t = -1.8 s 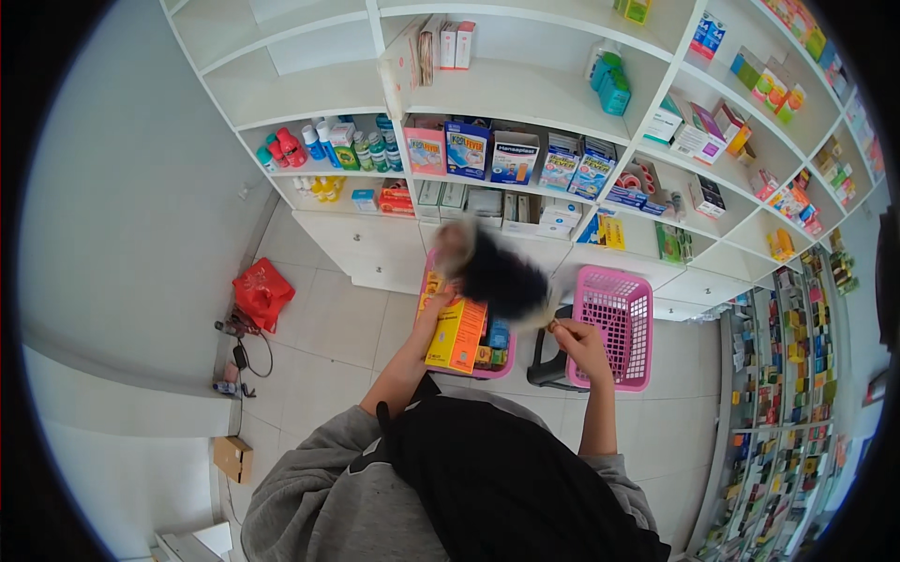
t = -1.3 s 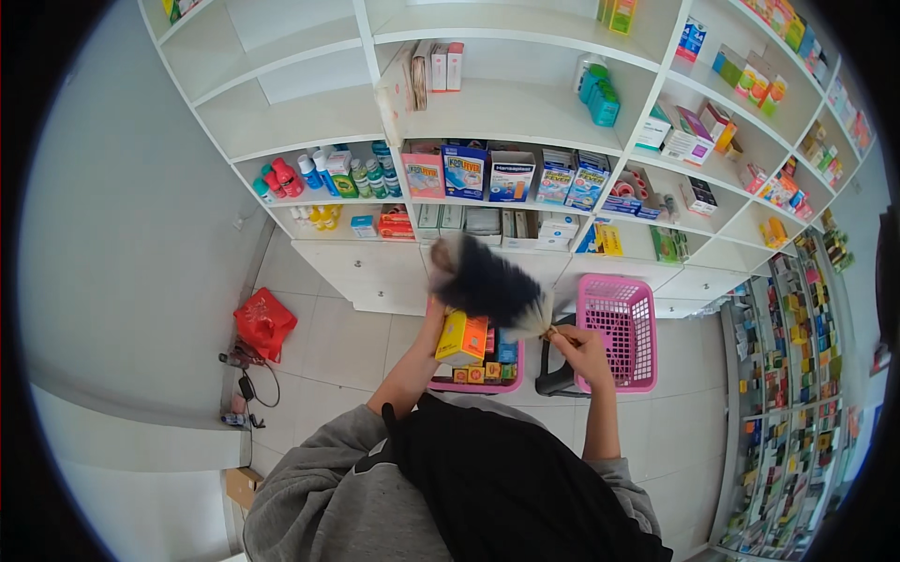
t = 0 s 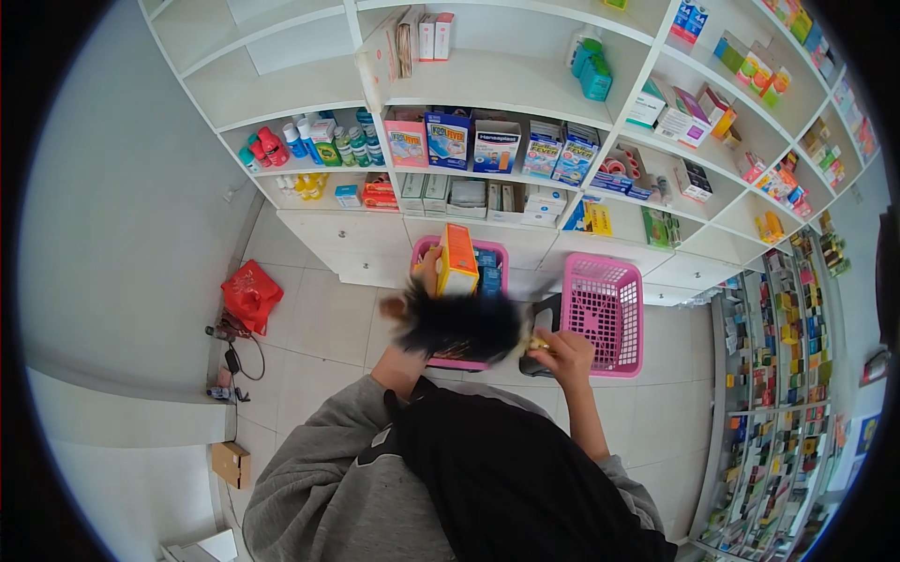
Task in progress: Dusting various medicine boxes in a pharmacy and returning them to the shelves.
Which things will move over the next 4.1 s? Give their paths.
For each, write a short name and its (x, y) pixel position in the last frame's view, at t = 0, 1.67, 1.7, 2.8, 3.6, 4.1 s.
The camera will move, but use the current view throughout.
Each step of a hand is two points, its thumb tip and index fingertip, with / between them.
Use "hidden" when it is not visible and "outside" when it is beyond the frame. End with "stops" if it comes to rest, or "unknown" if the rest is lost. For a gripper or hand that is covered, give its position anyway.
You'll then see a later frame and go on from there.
black feather duster: (461, 326) (455, 321) (462, 325) (459, 294) (423, 329) (458, 331)
orange and yellow medicine box: (457, 263) (446, 285) (447, 285) (441, 267) (433, 268) (414, 259)
left hand: (437, 247)/(456, 247) (434, 297)/(474, 297) (437, 296)/(473, 298) (425, 269)/(453, 280) (406, 269)/(447, 263) (381, 257)/(430, 246)
right hand: (530, 354)/(544, 332) (537, 336)/(530, 319) (546, 337)/(539, 318) (543, 325)/(535, 310) (515, 338)/(508, 327) (522, 360)/(523, 350)

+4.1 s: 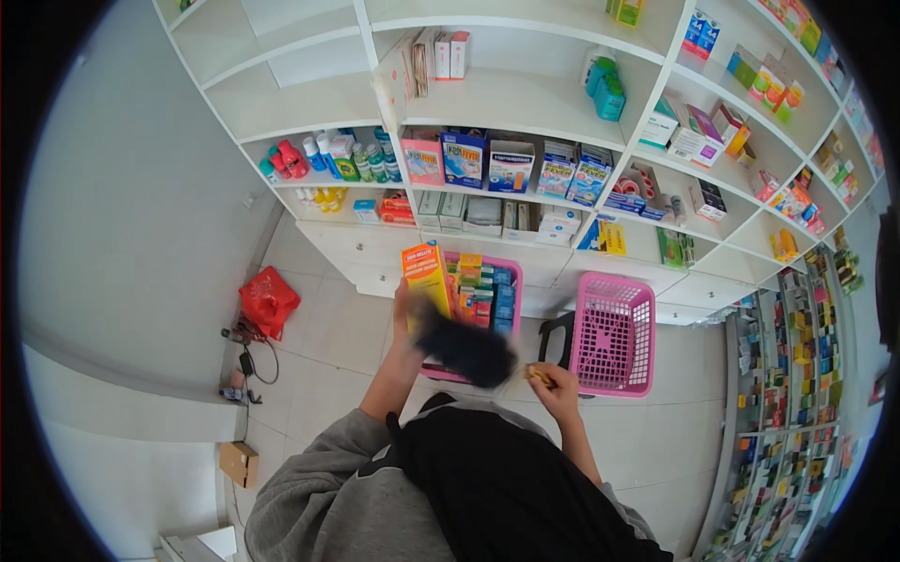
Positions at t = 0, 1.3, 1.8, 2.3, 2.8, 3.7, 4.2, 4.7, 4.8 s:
black feather duster: (467, 348) (598, 241) (612, 237) (589, 245) (577, 268) (566, 231) (527, 211) (429, 323) (431, 292)
orange and yellow medicine box: (426, 278) outside outside outside hidden hidden outside stops
yellow and green medicine box: (470, 263) (470, 263) (470, 263) (470, 263) (470, 263) (483, 256) (480, 285) (453, 288) (422, 331)
left hand: (394, 275)/(442, 266) outside outside (594, 1)/outside (465, 229)/(466, 216) (477, 245)/(472, 222) (458, 298)/(460, 270) (412, 316)/(443, 311) (389, 308)/(423, 305)
right hand: (529, 378)/(530, 369) (621, 306)/(616, 302) (631, 299)/(625, 298) (616, 300)/(612, 299) (590, 328)/(584, 329) (527, 312)/(544, 297) (477, 324)/(501, 295) (494, 358)/(486, 348) (471, 361)/(470, 346)

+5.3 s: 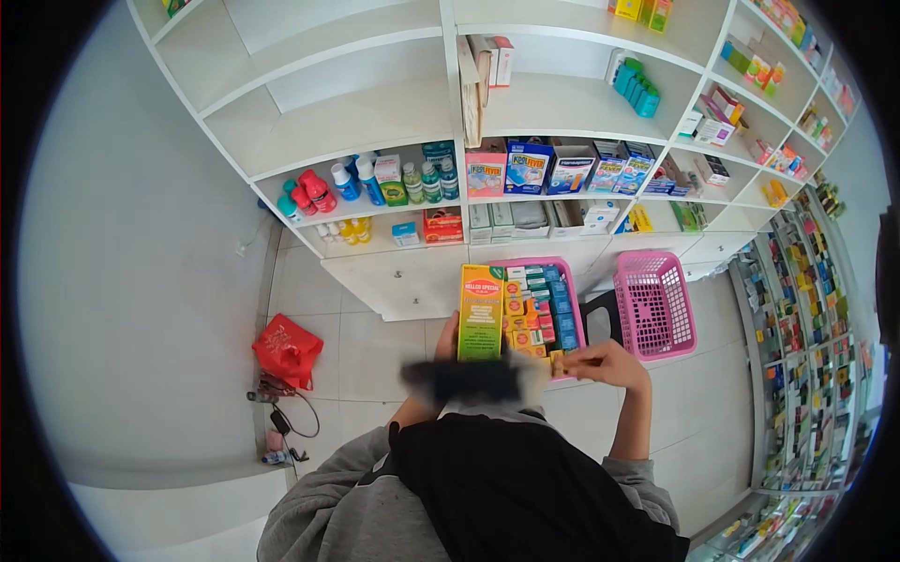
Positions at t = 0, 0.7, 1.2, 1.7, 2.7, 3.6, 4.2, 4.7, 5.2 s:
black feather duster: (474, 381) (546, 314) (596, 266) (600, 298) (586, 313) (596, 347) (596, 301) (592, 340) (603, 360)
yellow and green medicine box: (481, 313) (527, 296) (568, 311) (581, 293) (575, 286) (581, 299) (582, 324) (584, 295) (581, 303)
left hand: (453, 310)/(490, 309) (501, 302)/(537, 297) (547, 300)/(576, 295) (558, 299)/(586, 289) (554, 297)/(580, 292) (563, 311)/(583, 303) (566, 310)/(594, 304) (574, 310)/(599, 308) (565, 310)/(586, 303)
right hand: (572, 372)/(561, 362) (621, 330)/(612, 319) (656, 330)/(646, 320) (670, 312)/(661, 309) (655, 315)/(645, 307) (665, 333)/(656, 327) (664, 330)/(655, 323) (667, 336)/(657, 331) (667, 337)/(658, 328)

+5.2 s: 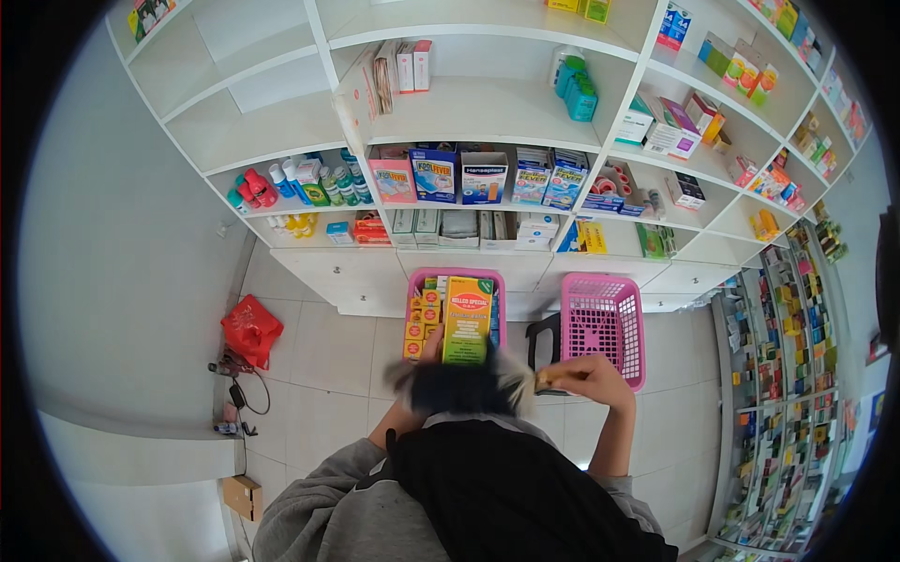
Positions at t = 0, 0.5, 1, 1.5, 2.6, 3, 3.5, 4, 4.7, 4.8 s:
black feather duster: (465, 386) (468, 346) (590, 259) (488, 308) (441, 354) (455, 354) (450, 364) (476, 298) (472, 309) (458, 380)
yellow and green medicine box: (467, 322) (465, 307) (455, 331) (449, 348) (450, 297) (452, 304) (449, 304) (447, 346) (442, 354) (444, 320)
left hand: (434, 326)/(468, 323) (430, 325)/(463, 322) (422, 316)/(459, 313) (428, 314)/(460, 316) (423, 306)/(455, 309) (424, 310)/(455, 314) (421, 305)/(453, 306) (429, 313)/(460, 314) (424, 314)/(452, 320) (420, 313)/(452, 313)
right hand: (552, 377)/(544, 364) (554, 362)/(547, 349) (585, 331)/(573, 350) (545, 344)/(545, 350) (531, 332)/(538, 344) (540, 334)/(550, 342) (532, 335)/(537, 346) (548, 334)/(553, 344) (547, 337)/(557, 350) (545, 342)/(557, 354)

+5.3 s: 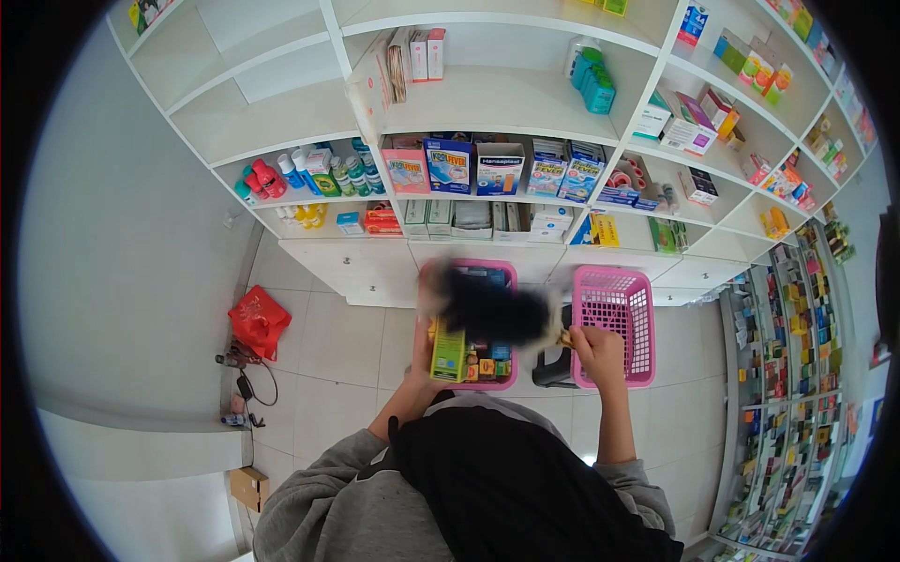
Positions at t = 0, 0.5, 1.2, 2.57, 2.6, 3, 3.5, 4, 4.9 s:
black feather duster: (492, 309) (504, 293) (473, 370) (501, 346) (513, 312) (500, 365) (494, 304) (459, 364) (441, 409)
yellow and green medicine box: (449, 347) (457, 339) (454, 308) (483, 300) (479, 341) (479, 304) (461, 331) (423, 292) (420, 321)
left hand: (422, 316)/(464, 314) (425, 315)/(457, 309) (422, 305)/(467, 303) (450, 302)/(488, 303) (449, 302)/(487, 302) (448, 302)/(485, 300) (427, 294)/(467, 286) (403, 292)/(429, 277) (395, 319)/(426, 313)
right hand: (572, 336)/(575, 346) (564, 339)/(566, 352) (559, 343)/(568, 352) (583, 338)/(583, 350) (586, 335)/(586, 348) (581, 348)/(589, 358) (568, 341)/(575, 350) (539, 371)/(548, 375) (528, 388)/(534, 396)

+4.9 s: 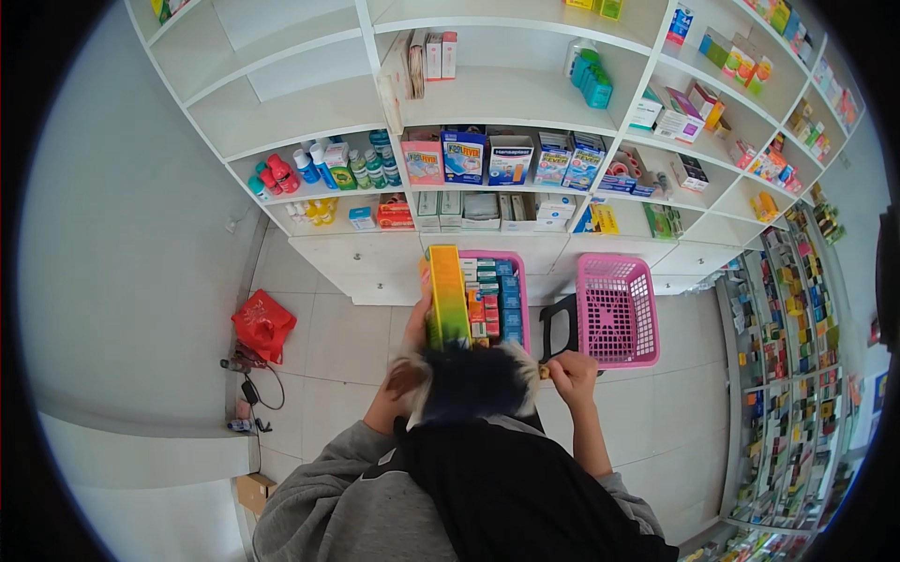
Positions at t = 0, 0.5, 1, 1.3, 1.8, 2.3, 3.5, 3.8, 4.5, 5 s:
black feather duster: (468, 384) (489, 353) (556, 233) (512, 279) (523, 269) (512, 266) (566, 267) (525, 304) (668, 233) (653, 247)
yellow and green medicine box: (447, 296) (476, 297) (514, 281) (504, 281) (489, 282) (478, 290) (499, 262) (526, 240) outside outside
left hand: (424, 294)/(451, 289) (468, 320)/(477, 302) (516, 301)/(496, 267) (523, 292)/(500, 248) (461, 242)/(490, 238) (452, 246)/(485, 236) (491, 239)/(513, 238) (501, 235)/(513, 236) outside (564, 2)/outside
right hand: (551, 356)/(556, 365) (568, 326)/(576, 333) (613, 281)/(619, 298) (598, 281)/(607, 298) (598, 289)/(601, 302) (578, 292)/(582, 307) (609, 293)/(613, 305) (604, 282)/(605, 293) (683, 283)/(667, 297) (671, 293)/(655, 308)

